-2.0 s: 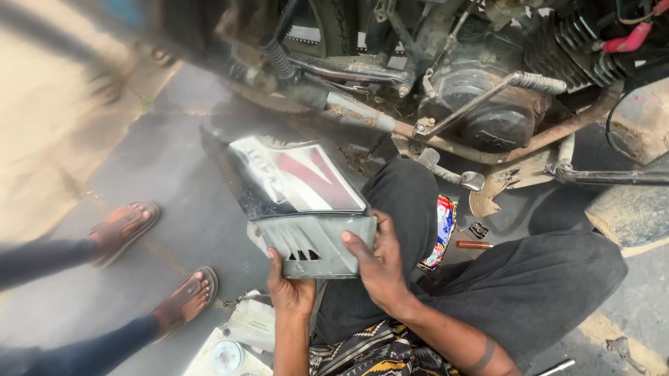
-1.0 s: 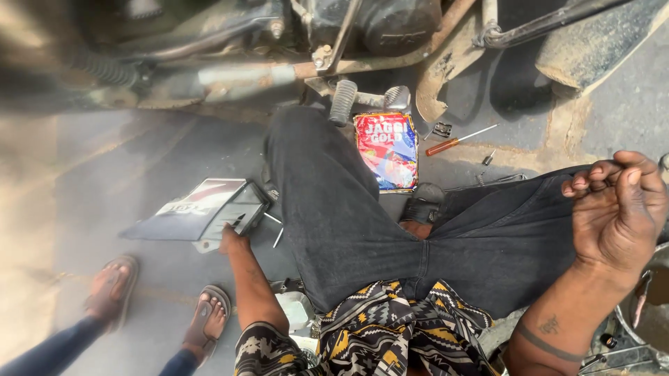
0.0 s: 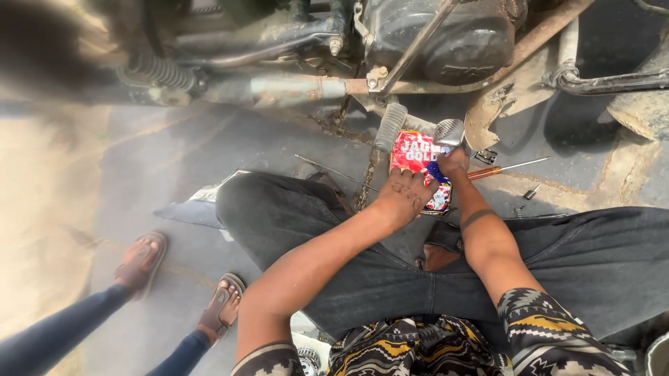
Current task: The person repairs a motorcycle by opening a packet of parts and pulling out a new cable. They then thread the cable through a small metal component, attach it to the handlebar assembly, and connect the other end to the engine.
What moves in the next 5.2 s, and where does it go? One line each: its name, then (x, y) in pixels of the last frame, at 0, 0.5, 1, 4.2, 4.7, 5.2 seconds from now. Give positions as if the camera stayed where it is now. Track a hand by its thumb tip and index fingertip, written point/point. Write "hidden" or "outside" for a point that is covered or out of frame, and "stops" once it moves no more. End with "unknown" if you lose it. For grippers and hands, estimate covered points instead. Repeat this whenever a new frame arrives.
red and blue Jaggi Gold packet: (420, 167) (389, 179) (386, 199) (377, 310) (390, 291) (415, 343)
left hand: (420, 203)/(432, 183) (430, 197)/(442, 171) (409, 172)/(410, 167) outside (419, 336)/(446, 343) outside
right hand: (439, 153)/(450, 149) (416, 167)/(422, 154) (411, 174)/(411, 166) unknown

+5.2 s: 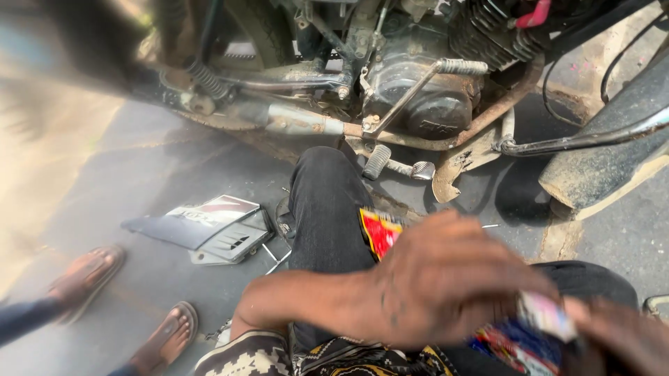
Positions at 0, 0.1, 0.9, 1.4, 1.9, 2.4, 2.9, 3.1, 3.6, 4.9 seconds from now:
red and blue Jaggi Gold packet: (460, 303) (483, 265) (442, 145) (436, 125) (416, 112) (452, 140) (457, 153) (455, 157) stops
left hand: (527, 304)/(542, 286) (525, 199)/(539, 182) (485, 77)/(490, 71) (459, 46)/(462, 51) (447, 47)/(445, 42) (494, 98)/(497, 76) (487, 118)/(482, 113) (476, 115)/(479, 109) (477, 114)/(485, 110) (482, 118)/(487, 118)
right hand: (594, 316)/(602, 302) (550, 215)/(560, 200) (496, 94)/(504, 90) (478, 131)/(479, 128) (467, 173)/(474, 164) (492, 108)/(502, 107) (488, 117)/(498, 124) (483, 120)/(493, 125) (489, 122)/(495, 120) (484, 124)/(486, 110)

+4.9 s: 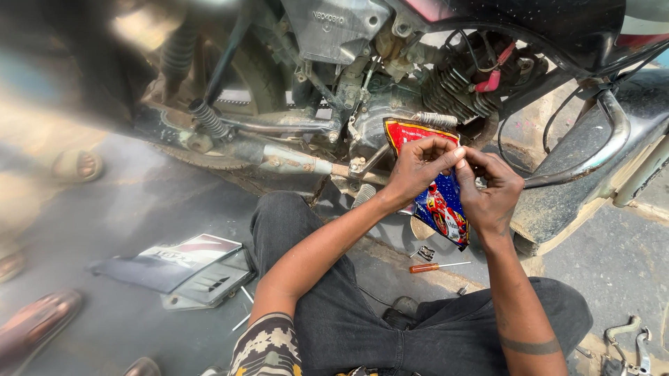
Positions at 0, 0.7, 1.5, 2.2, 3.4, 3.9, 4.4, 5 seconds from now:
red and blue Jaggi Gold packet: (433, 186) (430, 186) (430, 195) (429, 198) (436, 204) (439, 202) (453, 182) (443, 210)
left hand: (457, 154)/(461, 154) (467, 178)/(458, 173) (470, 192)/(444, 184) (461, 182)/(455, 184) (464, 181)/(456, 184) (459, 183)/(455, 165) (456, 181)/(472, 157) (462, 170)/(469, 159)
right hand: (460, 159)/(461, 148) (473, 158)/(466, 162) (466, 167)/(456, 172) (469, 169)/(457, 177) (471, 174)/(471, 162) (467, 171)/(469, 163) (467, 175)/(471, 168) (475, 174)/(475, 169)

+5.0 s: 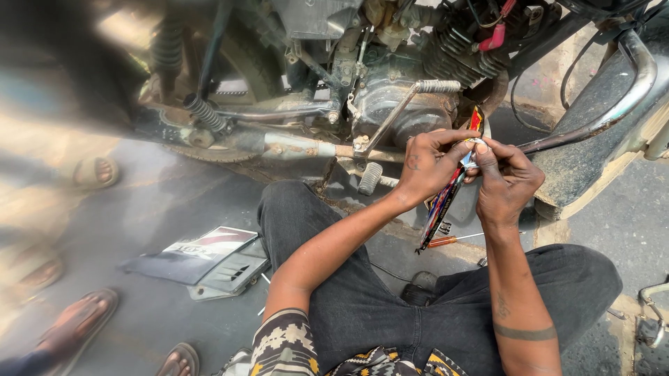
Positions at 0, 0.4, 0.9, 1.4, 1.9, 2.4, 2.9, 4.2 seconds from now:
red and blue Jaggi Gold packet: (450, 188) (438, 187) (432, 189) (435, 191) (446, 189) (437, 183) (453, 172) (513, 176)
left hand: (467, 143)/(475, 130) (464, 148)/(468, 139) (462, 160)/(466, 150) (461, 160)/(463, 149) (455, 160)/(448, 153) (432, 134)/(440, 132) (455, 151)/(459, 140) (474, 200)/(459, 189)
right hand: (481, 146)/(482, 141) (468, 151)/(483, 134) (447, 189)/(460, 175) (448, 196)/(459, 190) (455, 184)/(460, 176) (434, 213)/(433, 201) (445, 201)/(480, 198) (558, 188)/(543, 169)

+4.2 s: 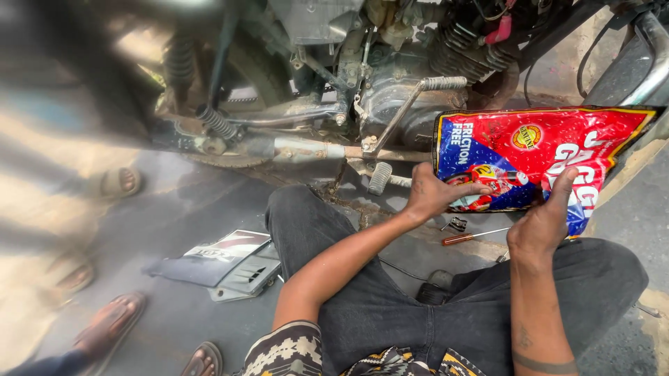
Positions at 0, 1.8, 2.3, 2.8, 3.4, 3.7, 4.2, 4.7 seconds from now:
red and blue Jaggi Gold packet: (528, 162) (394, 126) (436, 199) (480, 229) stops
new black control cable: hidden (518, 229) hidden hidden (472, 200) (473, 216) (470, 242) (505, 210)
left hand: (485, 189)/(471, 178) (349, 82)/(344, 105) (416, 151)/(395, 145) (405, 130)/(422, 82) (350, 123)/(394, 167) (374, 136)/(418, 154) (492, 181)/(501, 159) outside
right hand: (577, 173)/(560, 154) (537, 249)/(550, 249) unknown

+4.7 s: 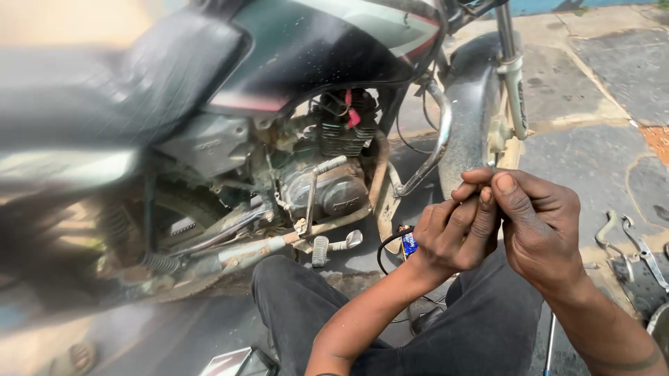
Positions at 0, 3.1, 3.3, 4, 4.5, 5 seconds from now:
new black control cable: (389, 242) hidden (517, 207) (496, 240) (497, 216) (484, 203)
small dark metal bracket: hidden (427, 216) (444, 209) (466, 186) (486, 189) (455, 176)
left hand: (490, 200)/(493, 184) (421, 216)/(426, 210) (436, 206)/(446, 201) (457, 187)/(469, 178) (478, 190)/(492, 179) (442, 166)/(460, 164)

